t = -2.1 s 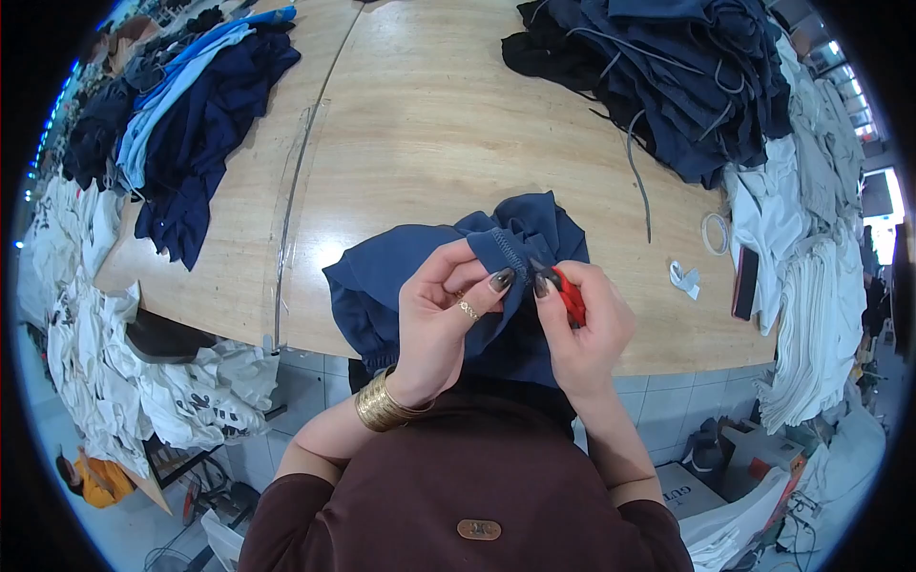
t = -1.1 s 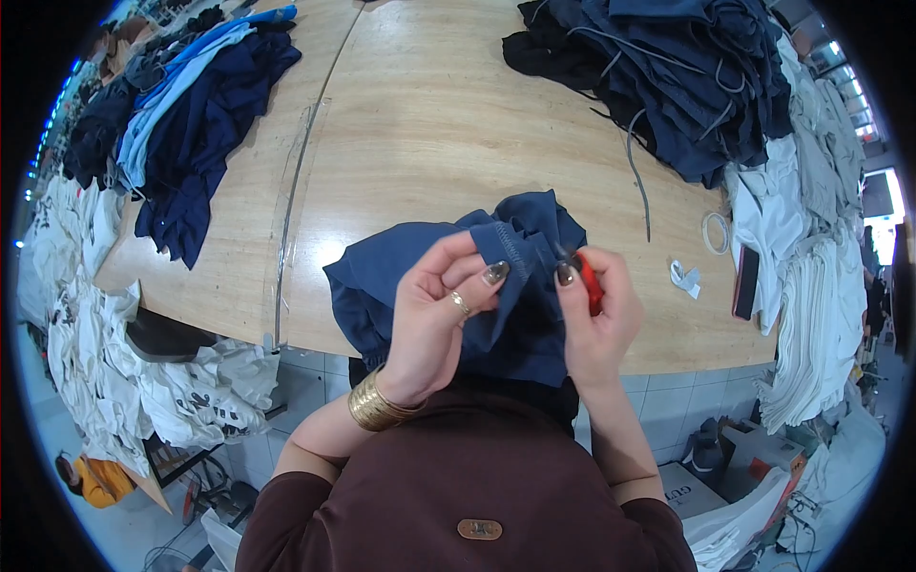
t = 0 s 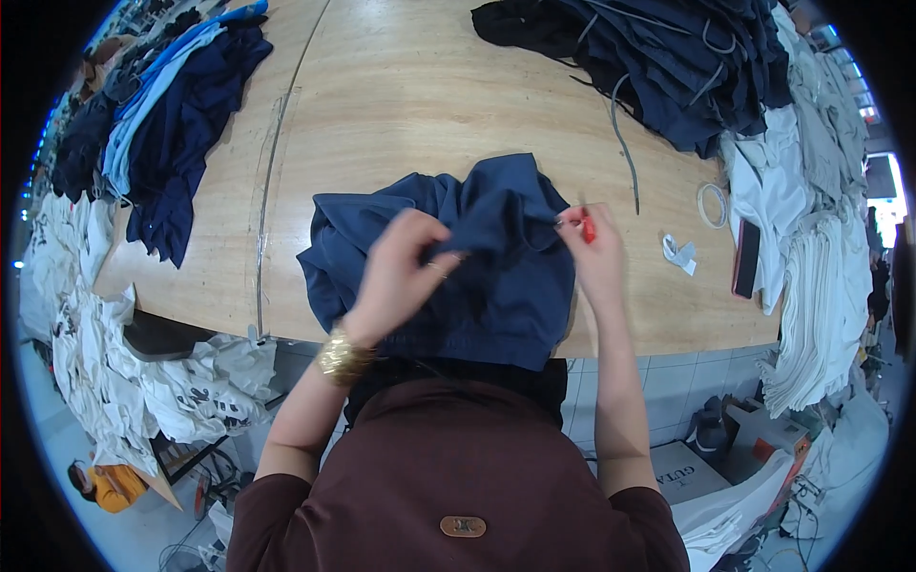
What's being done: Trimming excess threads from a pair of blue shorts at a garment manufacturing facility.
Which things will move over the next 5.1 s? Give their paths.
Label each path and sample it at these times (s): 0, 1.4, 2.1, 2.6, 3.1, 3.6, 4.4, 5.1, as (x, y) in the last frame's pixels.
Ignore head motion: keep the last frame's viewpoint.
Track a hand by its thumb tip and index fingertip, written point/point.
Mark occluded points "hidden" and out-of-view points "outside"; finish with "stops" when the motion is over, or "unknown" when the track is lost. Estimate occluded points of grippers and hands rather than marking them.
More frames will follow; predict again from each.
blue shorts: (451, 269) (442, 268) (423, 274) (430, 269) (426, 273) stops
red thread snips: (587, 225) (621, 239) (526, 259) (506, 308) (541, 247) (527, 269) stops
left hand: (453, 259)/(443, 239) (360, 223)/(381, 216) (409, 225)/(429, 222) (413, 216)/(437, 201) (419, 231)/(436, 221) (437, 238)/(448, 228) (444, 247)/(444, 226) (446, 247)/(451, 221)
right hand: (564, 224)/(569, 220) (620, 210)/(614, 224) (488, 253)/(498, 227) (482, 287)/(478, 281) (511, 246)/(536, 219) (495, 262)/(496, 242) (502, 272)/(529, 250) (499, 275)/(522, 253)

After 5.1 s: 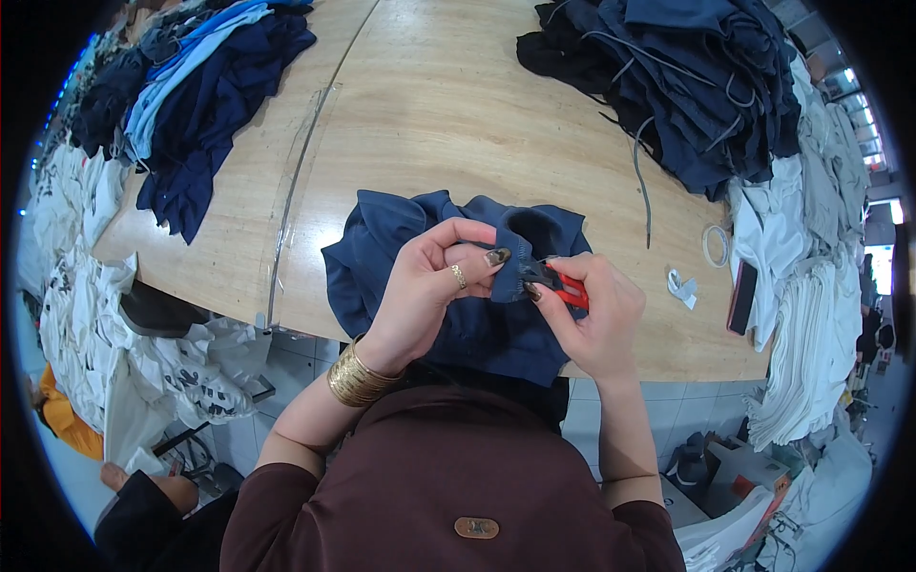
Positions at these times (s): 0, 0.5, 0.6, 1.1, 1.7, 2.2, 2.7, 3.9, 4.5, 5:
red thread snips: (564, 287) (575, 282) (586, 281) (565, 287) (564, 287) (565, 288) (564, 284) (564, 283) (552, 290) (552, 289)
left hand: (488, 257)/(493, 234) (483, 257)/(491, 235) (481, 258)/(489, 236) (480, 254)/(487, 234) (479, 251)/(488, 231) (490, 259)/(497, 244) (491, 256)/(501, 242) (483, 254)/(478, 247) (476, 250)/(477, 243) (482, 255)/(483, 248)
right hand: (533, 288)/(556, 270) (545, 280)/(567, 266) (550, 278)/(572, 263) (541, 277)/(556, 269) (537, 276)/(553, 269) (539, 280)/(557, 272) (537, 274)/(558, 268) (534, 268)/(541, 256) (526, 286)/(551, 270) (527, 280)/(550, 269)

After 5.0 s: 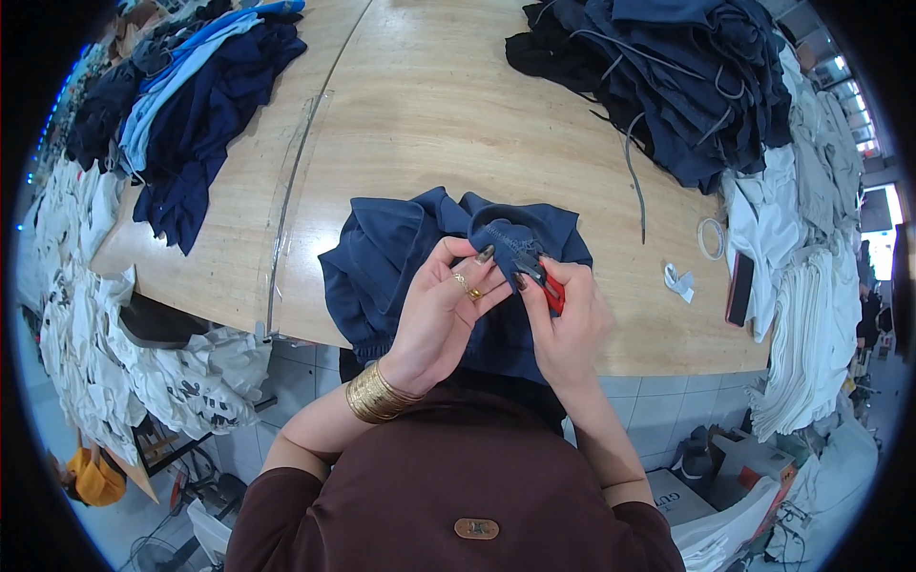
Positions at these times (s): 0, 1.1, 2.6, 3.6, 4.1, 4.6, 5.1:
red thread snips: (548, 287) (547, 287) (542, 266) (539, 245) (538, 258) (531, 258) (536, 249)
right hand: (523, 280)/(545, 267) (523, 278)/(546, 265) (513, 260)/(531, 232) (521, 245)/(532, 240) (531, 258)/(538, 247) (530, 258)/(534, 246) (533, 252)/(539, 237)

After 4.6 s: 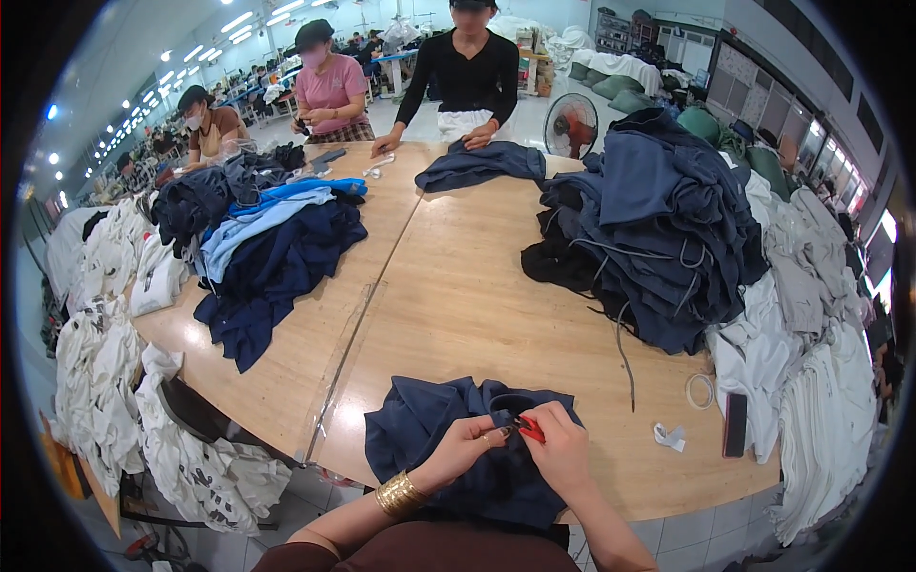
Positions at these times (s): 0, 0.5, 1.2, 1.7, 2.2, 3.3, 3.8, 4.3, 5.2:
red thread snips: (528, 428) (531, 421) (554, 444) (551, 442) (548, 438) (546, 440) (545, 441) (546, 443) (554, 439)
left hand: (504, 433)/(513, 432) (506, 423)/(520, 418) stops
right hand: (528, 428)/(530, 419) (530, 423)/(533, 412) (535, 441)/(552, 434) (532, 435)/(550, 431) (529, 431)/(549, 428) (528, 431)/(546, 433) (527, 434)/(547, 433) (528, 435)/(545, 435) (535, 438)/(554, 426)

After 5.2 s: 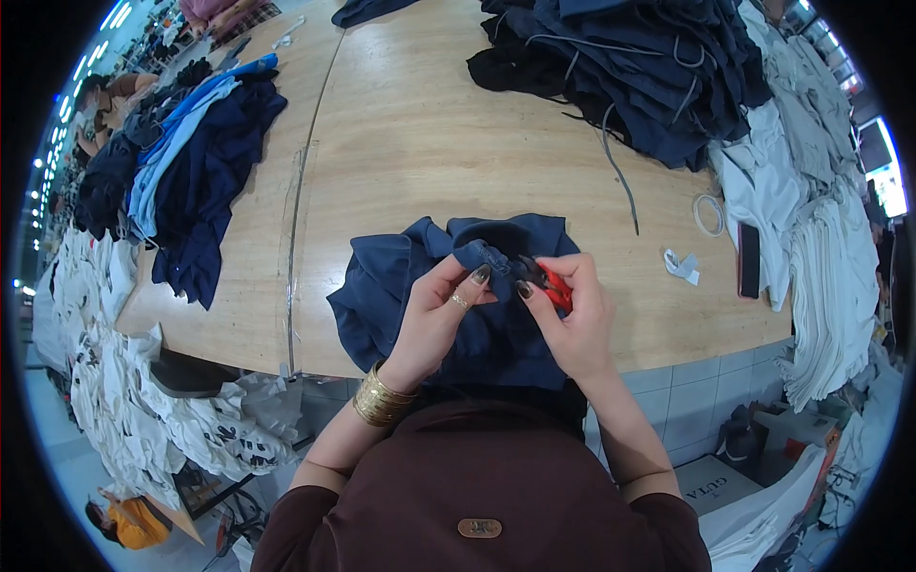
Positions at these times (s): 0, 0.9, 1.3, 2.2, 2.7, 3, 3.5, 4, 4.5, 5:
blue shorts: (458, 297) (457, 298) (457, 298) (456, 301) (456, 301) (456, 300) (456, 301) (450, 304) (452, 304) (446, 316)
red thread snips: (550, 285) (538, 288) (534, 290) (537, 292) (539, 287) (540, 294) (533, 297) (567, 283) (580, 275) (523, 245)
left hand: (480, 274)/(497, 256) (474, 271)/(495, 259) (477, 274)/(497, 264) (473, 276)/(494, 272) (476, 274)/(495, 275) (474, 273)/(493, 276) (477, 277)/(500, 274) (482, 283)/(502, 279) (483, 291)/(501, 273) (451, 290)/(462, 272)
right hand: (525, 286)/(547, 266) (516, 288)/(534, 273) (514, 287)/(531, 274) (517, 290)/(533, 274) (519, 287)/(533, 275) (519, 285)/(533, 273) (518, 290)/(525, 267) (537, 277)/(528, 241) (549, 265)/(544, 246) (494, 272)/(487, 257)

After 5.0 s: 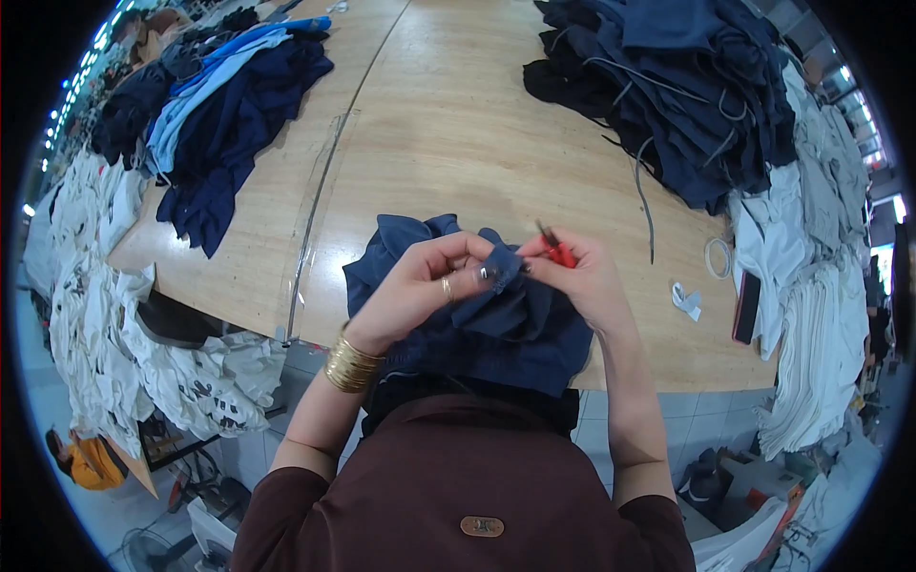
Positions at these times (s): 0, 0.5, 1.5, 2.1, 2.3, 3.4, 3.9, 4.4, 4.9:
blue shorts: (472, 303) (457, 298) (454, 292) (442, 206) (441, 208) (421, 239) (425, 242) (424, 249) (453, 251)
red thread snips: (557, 249) (542, 247) (524, 347) (584, 282) (539, 303) (461, 352) (553, 258) (510, 281) (552, 261)
left hand: (486, 277)/(499, 263) (420, 247)/(432, 226) (390, 330)/(383, 305) (386, 286)/(385, 244) (389, 278)/(389, 241) (398, 258)/(426, 252) (419, 251)/(438, 238) (431, 272)/(446, 269) (409, 253)/(422, 234)
right hand: (524, 269)/(519, 253) (529, 255)/(524, 225) (509, 352)/(513, 322) (571, 279)/(571, 262) (536, 293)/(536, 265) (458, 349)/(442, 324) (526, 250)/(531, 246) (489, 283)/(475, 262) (522, 261)/(520, 248)

